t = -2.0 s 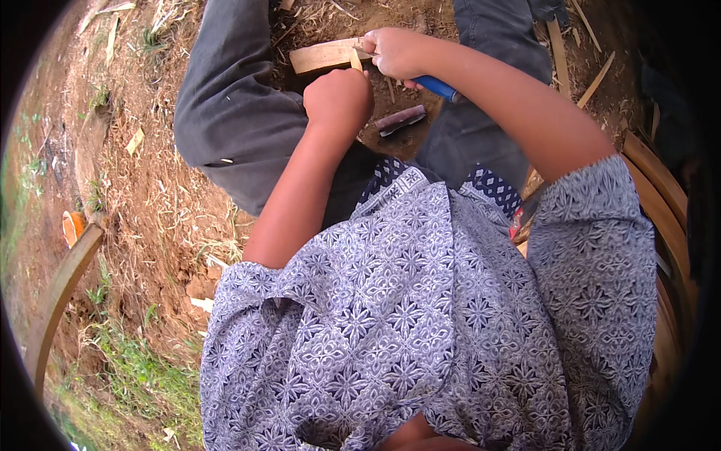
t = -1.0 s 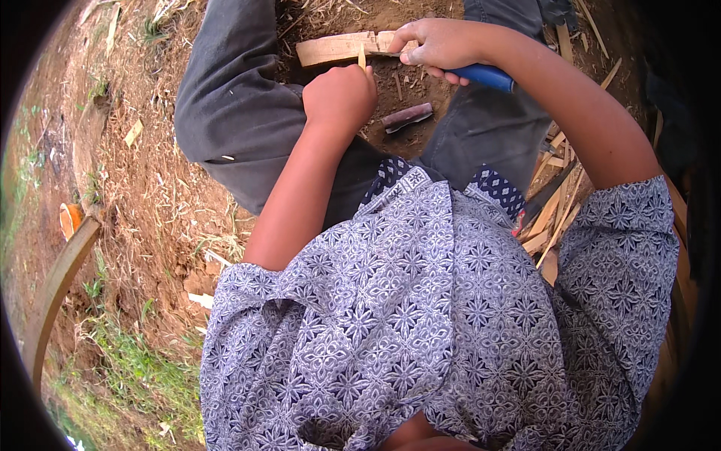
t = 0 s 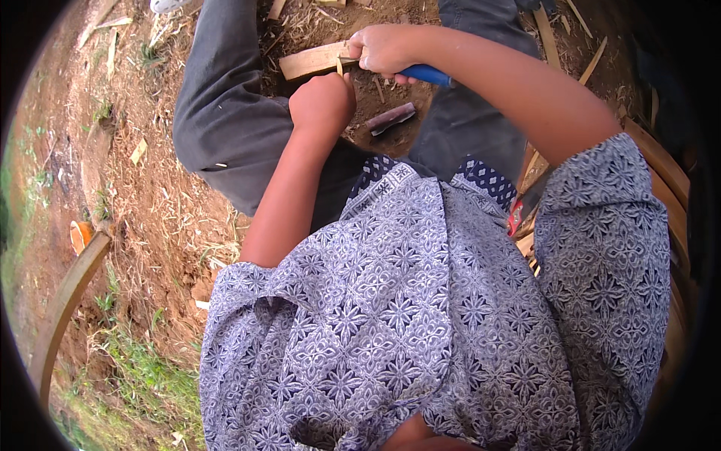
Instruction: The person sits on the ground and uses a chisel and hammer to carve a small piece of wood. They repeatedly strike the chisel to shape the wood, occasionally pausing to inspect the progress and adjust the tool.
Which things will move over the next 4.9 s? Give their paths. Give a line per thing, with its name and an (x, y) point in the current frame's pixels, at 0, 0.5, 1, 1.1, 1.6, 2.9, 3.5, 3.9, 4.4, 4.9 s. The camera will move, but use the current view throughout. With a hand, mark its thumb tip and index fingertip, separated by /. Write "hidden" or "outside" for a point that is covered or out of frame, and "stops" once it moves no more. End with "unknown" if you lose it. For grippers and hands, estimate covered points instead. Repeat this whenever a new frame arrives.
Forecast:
blue-handled chisel: (410, 70) (403, 70) (417, 60) (417, 56) (407, 63) (398, 65) (398, 5) (387, 8) (382, 9) (368, 13)
notched wooden block: (320, 59) (320, 59) (320, 59) (320, 59) (320, 59) (331, 44) (351, 44) (358, 45) (361, 45) (338, 47)
small thin wood sliver: (339, 68) (337, 67) (337, 69) (336, 69) (336, 66) (312, 93) stops
left hand: (351, 78)/(334, 95) (346, 77)/(330, 92) (352, 80)/(339, 93) (352, 81)/(338, 93) (354, 80)/(340, 91) (295, 56)/(301, 34) (322, 49)/(328, 38) (327, 44)/(332, 41) (327, 48)/(330, 42) (367, 37)/outside
right hand: (365, 61)/(356, 54) (362, 58)/(353, 50) (371, 58)/(362, 50) (373, 58)/(364, 50) (365, 55)/(356, 50) (415, 80)/(406, 52) outside outside (372, 8)/outside (357, 24)/(359, 1)

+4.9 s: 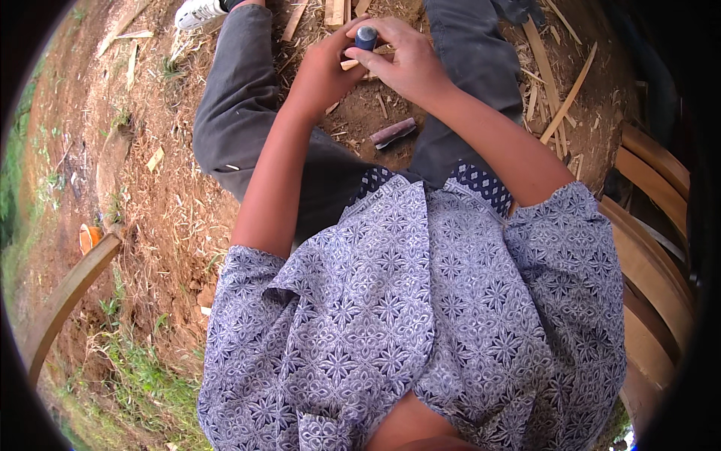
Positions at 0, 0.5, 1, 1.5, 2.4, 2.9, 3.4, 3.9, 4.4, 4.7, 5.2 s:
blue-handled chisel: (365, 41) (338, 32) (295, 48) (308, 42) (335, 46) (345, 36) (331, 16) (332, 23) (288, 50) (283, 58) (219, 66)
wooden-handled hammer: hidden hidden (489, 159) (499, 150) (441, 17) (411, 46) (409, 99) (333, 98) (336, 97) (337, 106) (374, 79)
left hand: (364, 62)/(366, 19) (347, 53)/(346, 32) (321, 57)/(320, 48) (332, 56)/(326, 49) (348, 58)/(342, 45) (349, 55)/(344, 43) (344, 26)/(336, 19) (348, 33)/(344, 24) (297, 42)/(291, 39) (291, 44)/(285, 45) (247, 50)/(242, 45)
right hand: (355, 50)/(357, 31) (358, 48)/(365, 18) (515, 157)/(515, 156) (489, 157)/(501, 154) (440, 71)/(437, 18) (420, 83)/(413, 34) (405, 112)/(410, 79) (351, 119)/(339, 85) (349, 120)/(331, 83) (351, 126)/(327, 92) (367, 88)/(364, 64)

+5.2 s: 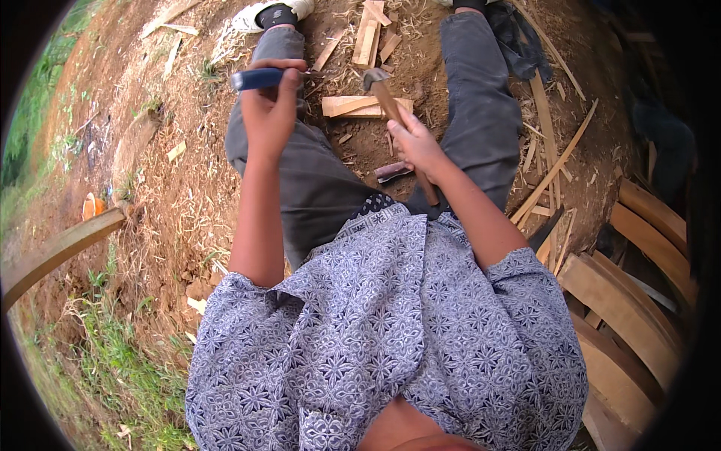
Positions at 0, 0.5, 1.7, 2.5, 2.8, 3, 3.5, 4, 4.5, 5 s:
blue-handled chisel: (270, 78) (332, 97) (335, 102) (334, 103) (332, 102) (334, 101) (341, 96) (343, 73) (345, 69) (354, 68)
wooden-handled hammer: (395, 118) (390, 135) (389, 140) (388, 138) (386, 139) (387, 138) (386, 137) (442, 64) (423, 33) (393, 80)
left hand: (297, 70)/(293, 65) (346, 98)/(343, 92) (351, 106)/(347, 98) (350, 105)/(347, 100) (349, 105)/(346, 100) (350, 104)/(346, 100) (358, 102)/(350, 95) (357, 83)/(344, 76) (361, 79)/(347, 69) (365, 81)/(352, 72)
right hand: (388, 126)/(389, 104) (388, 138)/(385, 125) (388, 146)/(387, 130) (386, 146)/(383, 130) (385, 146)/(383, 129) (385, 146)/(383, 129) (384, 142)/(381, 128) (437, 81)/(428, 73) (408, 68)/(406, 42) (399, 84)/(397, 64)

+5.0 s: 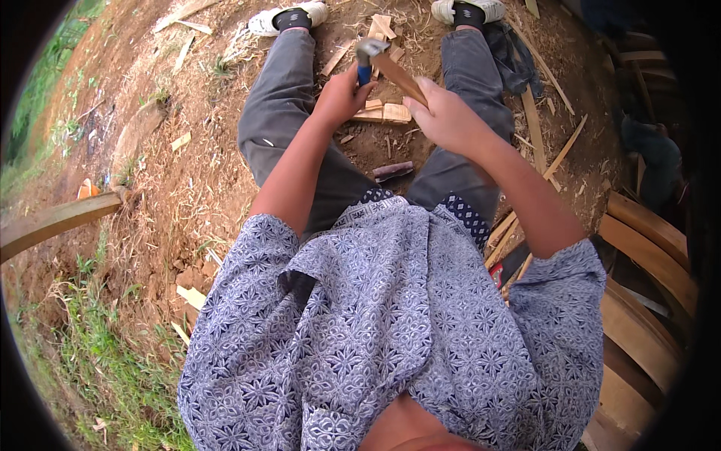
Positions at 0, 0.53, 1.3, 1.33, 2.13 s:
blue-handled chisel: (364, 74) (351, 66) (318, 90) (321, 96) (285, 108)
wooden-handled hammer: (406, 83) (397, 129) (388, 134) stops
left hand: (373, 87)/(362, 78) (362, 71)/(355, 65) (335, 89)/(330, 92) (340, 95)/(335, 98) (307, 90)/(310, 96)
right hand: (412, 87)/(409, 70) (390, 129)/(391, 136) (381, 134)/(383, 142) (382, 133)/(384, 142) (377, 122)/(379, 129)

